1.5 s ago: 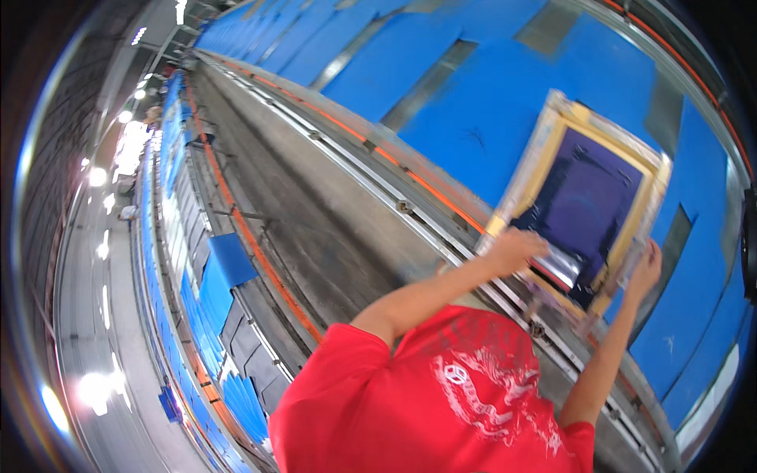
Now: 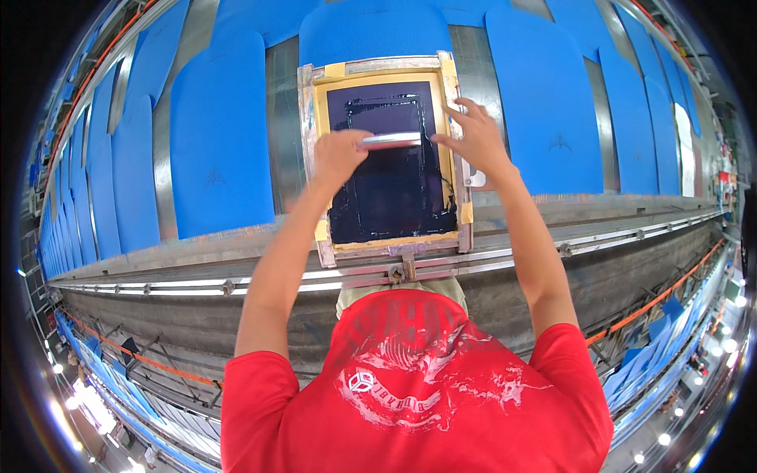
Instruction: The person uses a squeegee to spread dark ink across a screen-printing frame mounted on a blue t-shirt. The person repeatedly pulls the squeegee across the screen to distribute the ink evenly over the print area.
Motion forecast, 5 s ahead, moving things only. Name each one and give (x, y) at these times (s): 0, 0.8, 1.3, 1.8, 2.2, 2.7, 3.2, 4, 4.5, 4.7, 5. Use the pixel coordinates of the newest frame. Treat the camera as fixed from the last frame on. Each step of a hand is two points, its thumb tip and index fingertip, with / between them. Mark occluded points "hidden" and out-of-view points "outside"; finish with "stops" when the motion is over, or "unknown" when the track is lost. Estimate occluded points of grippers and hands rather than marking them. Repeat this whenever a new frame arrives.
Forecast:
metal-handled squeegee: (389, 141) (391, 134) (393, 198) (389, 99) (400, 220) (392, 203) (388, 102) (397, 209) (298, 214) (267, 240) (233, 240)
screen-printing frame: (386, 160) (386, 160) (386, 160) (386, 160) (386, 160) (386, 160) (386, 160) (387, 154) (288, 160) (260, 171) (238, 181)
left hand: (364, 148)/(370, 135) (367, 140)/(371, 125) (366, 200)/(373, 189) (367, 106)/(370, 92) (370, 221)/(379, 212) (376, 215)/(370, 199) (368, 110)/(367, 95) (375, 220)/(382, 206) (285, 231)/(280, 216) (251, 252)/(251, 238) (224, 252)/(221, 239)
right hand: (443, 126)/(447, 109) (418, 139)/(414, 125) (419, 208)/(414, 189) (414, 104)/(412, 91) (426, 229)/(421, 212) (415, 210)/(423, 202) (408, 106)/(411, 93) (469, 126)/(470, 122) (364, 121)/(363, 117) (319, 137)/(320, 134) (290, 152)/(290, 149)

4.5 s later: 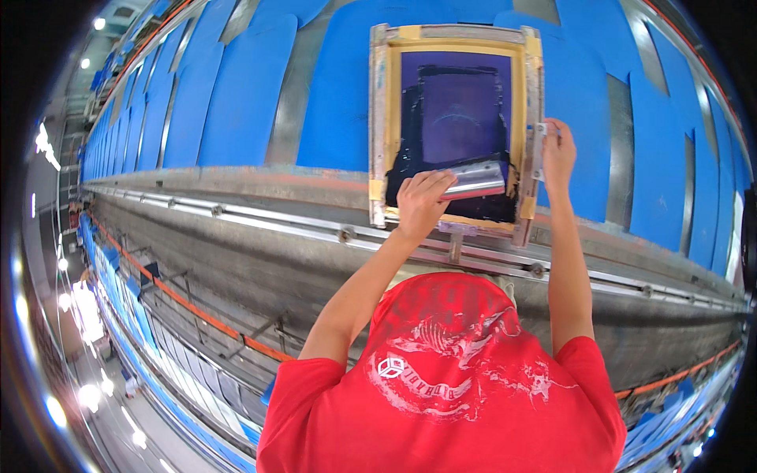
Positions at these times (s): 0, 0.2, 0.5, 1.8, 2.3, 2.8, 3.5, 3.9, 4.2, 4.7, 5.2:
metal-handled squeegee: (471, 182) (417, 198) (370, 185) (384, 133) (386, 83) (370, 161) (383, 133) (372, 193) (377, 177) (397, 81) (375, 179)
screen-printing frame: (455, 130) (415, 129) (385, 130) stops
left hand: (446, 194)/(453, 178) (388, 204)/(400, 189) (350, 194)/(356, 179) (364, 134)/(370, 124) (366, 87)/(374, 77) (348, 161)/(356, 147) (366, 134)/(370, 125) (353, 190)/(359, 180) (360, 185)/(362, 169) (380, 86)/(378, 77) (355, 178)/(360, 170)
right hand: (550, 127)/(546, 123) (503, 122)/(500, 120) (469, 123)/(467, 120) (406, 144)/(404, 128) (408, 88)/(409, 80) (389, 170)/(387, 163) (405, 142)/(402, 128) (394, 204)/(393, 188) (393, 188)/(404, 181) (413, 86)/(417, 77) (393, 196)/(397, 174)

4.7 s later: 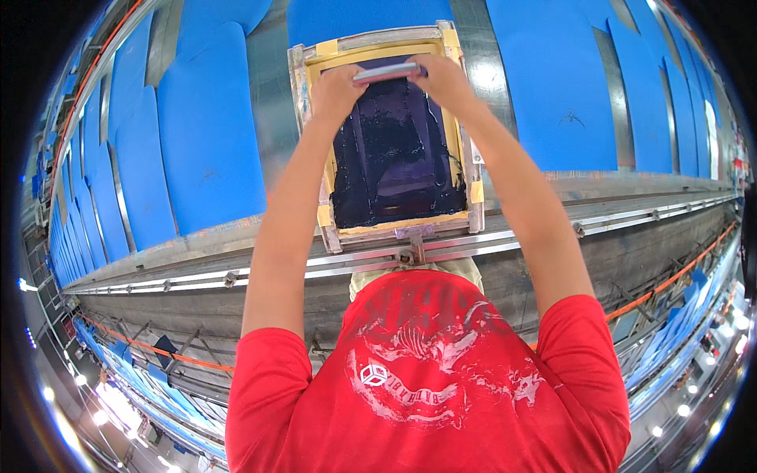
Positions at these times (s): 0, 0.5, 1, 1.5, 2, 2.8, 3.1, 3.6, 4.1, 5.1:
metal-handled squeegee: (387, 73) (400, 190) (393, 190) (267, 225) (236, 229) (222, 155) (226, 161) (220, 145) (233, 207) (239, 228)
screen-printing frame: (388, 135) (388, 135) (388, 120) (254, 157) (240, 168) (229, 176) stops
left hand: (368, 84)/(361, 73) (375, 195)/(379, 185) (374, 204)/(376, 188) (258, 238)/(257, 225) (231, 243)/(226, 231) (208, 167)/(211, 157) (215, 167)/(216, 158) (211, 157)/(209, 149) (223, 209)/(221, 200) (228, 230)/(227, 225)
right hand: (410, 76)/(410, 65) (426, 203)/(424, 179) (478, 86)/(475, 83) (304, 120)/(309, 116) (282, 132)/(287, 126) (243, 151)/(243, 130) (243, 160)/(238, 148) (238, 148)/(231, 137) (251, 208)/(239, 197) (257, 231)/(246, 222)

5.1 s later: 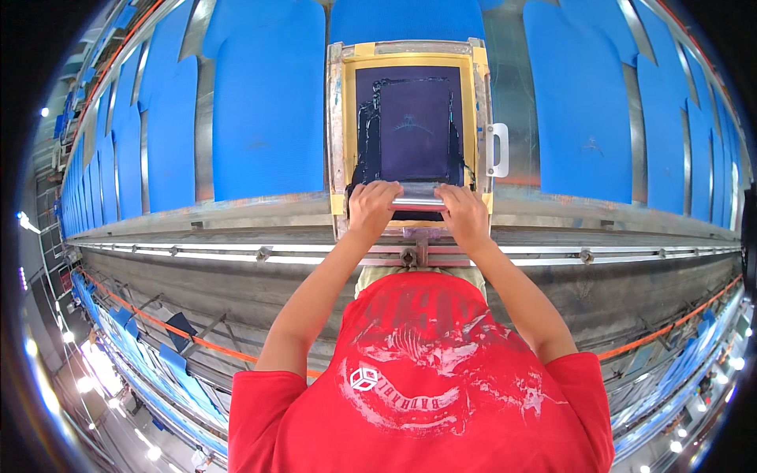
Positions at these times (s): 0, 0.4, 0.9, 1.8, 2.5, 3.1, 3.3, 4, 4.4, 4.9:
metal-handled squeegee: (418, 197) (411, 187) (415, 72) (420, 188) (298, 196) (273, 202) (274, 223) (266, 106) (273, 182) (276, 122)
screen-printing frame: (409, 140) (409, 140) (409, 140) (411, 134) (296, 142) (287, 144) (284, 147) (267, 152) stops
left hand: (393, 198)/(398, 191) (393, 196)/(386, 177) (397, 83)/(393, 74) (399, 194)/(404, 184) (285, 209)/(287, 192) (261, 213)/(261, 199) (261, 234)/(262, 220) (254, 117)/(258, 106) (258, 182)/(261, 171) (259, 127)/(262, 118)
right hand: (444, 207)/(438, 193) (429, 198)/(438, 183) (434, 79)/(440, 70) (498, 115)/(498, 110) (368, 113)/(371, 109) (349, 115)/(355, 109) (345, 115)/(349, 113) (278, 112)/(281, 91) (292, 189)/(284, 174) (290, 123)/(289, 111)

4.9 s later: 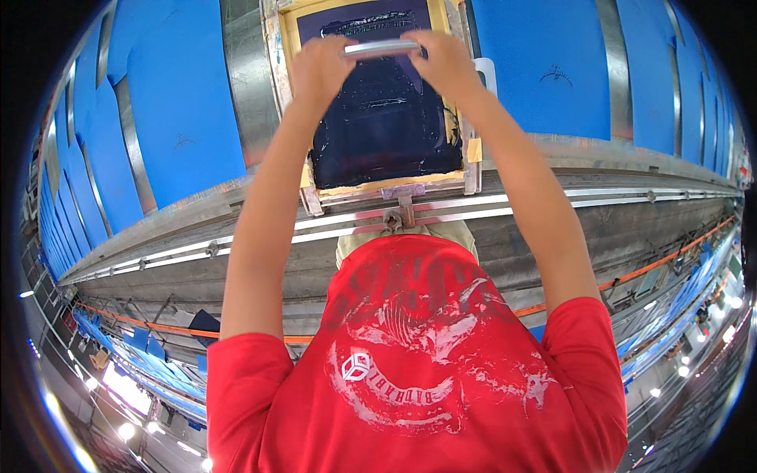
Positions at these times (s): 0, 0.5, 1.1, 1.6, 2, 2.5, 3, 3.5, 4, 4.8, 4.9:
metal-handled squeegee: (382, 50) (382, 53) (394, 138) (382, 138) (392, 147) (390, 154) (384, 152) (384, 160) (361, 26) (362, 36) (368, 63)
screen-printing frame: (377, 90) (377, 90) (377, 90) (377, 81) (367, 88) (365, 81) (365, 87) stops
left hand: (349, 55)/(353, 44) (352, 62)/(352, 45) (356, 139)/(366, 128) (350, 156)/(362, 133) (360, 168)/(366, 148) (365, 165)/(370, 146) (360, 173)/(362, 149) (353, 183)/(362, 158) (329, 45)/(335, 24) (336, 48)/(339, 29) (340, 72)/(342, 56)
right hand: (410, 51)/(405, 36) (413, 54)/(406, 38) (418, 145)/(415, 124) (465, 52)/(465, 47) (480, 44)/(478, 36) (480, 54)/(476, 50) (474, 49)/(471, 44) (472, 58)/(469, 54) (397, 36)/(397, 13) (401, 40)/(392, 23) (404, 65)/(394, 47)

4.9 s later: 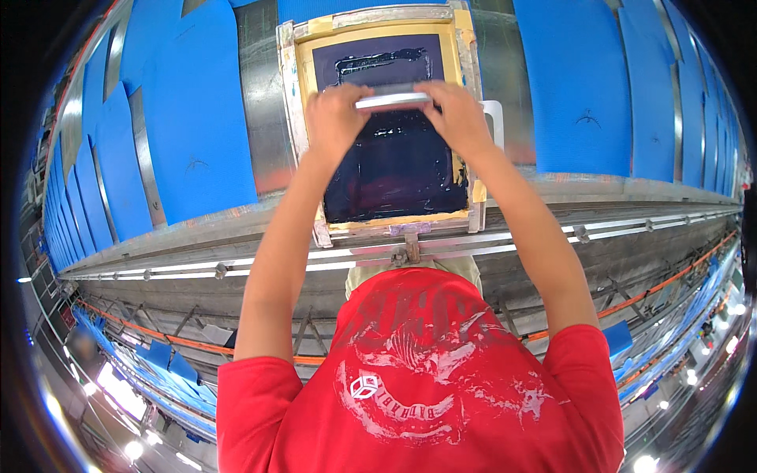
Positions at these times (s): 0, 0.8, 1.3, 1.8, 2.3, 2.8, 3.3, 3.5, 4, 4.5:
metal-handled squeegee: (393, 101) (390, 81) (400, 166) (385, 181) (240, 205) (217, 212) (232, 231) (211, 171) (208, 158) (198, 131)
screen-printing frame: (384, 125) (384, 125) (386, 122) (371, 104) (233, 148) (219, 159) (220, 160) (217, 162) (206, 167) (206, 167)
left hand: (366, 106)/(369, 91) (364, 89)/(368, 75) (373, 178)/(380, 162) (358, 195)/(364, 174) (230, 221)/(228, 204) (208, 225)/(205, 211) (220, 240)/(217, 227) (198, 183)/(197, 169) (199, 167)/(196, 154) (189, 142)/(189, 131)
right hand: (425, 105)/(418, 87) (421, 90)/(419, 73) (471, 122)/(483, 99) (492, 72)/(488, 68) (290, 104)/(293, 100) (271, 117)/(277, 110) (274, 121)/(280, 116) (270, 134)/(280, 121) (226, 162)/(217, 148) (213, 133)/(208, 121)

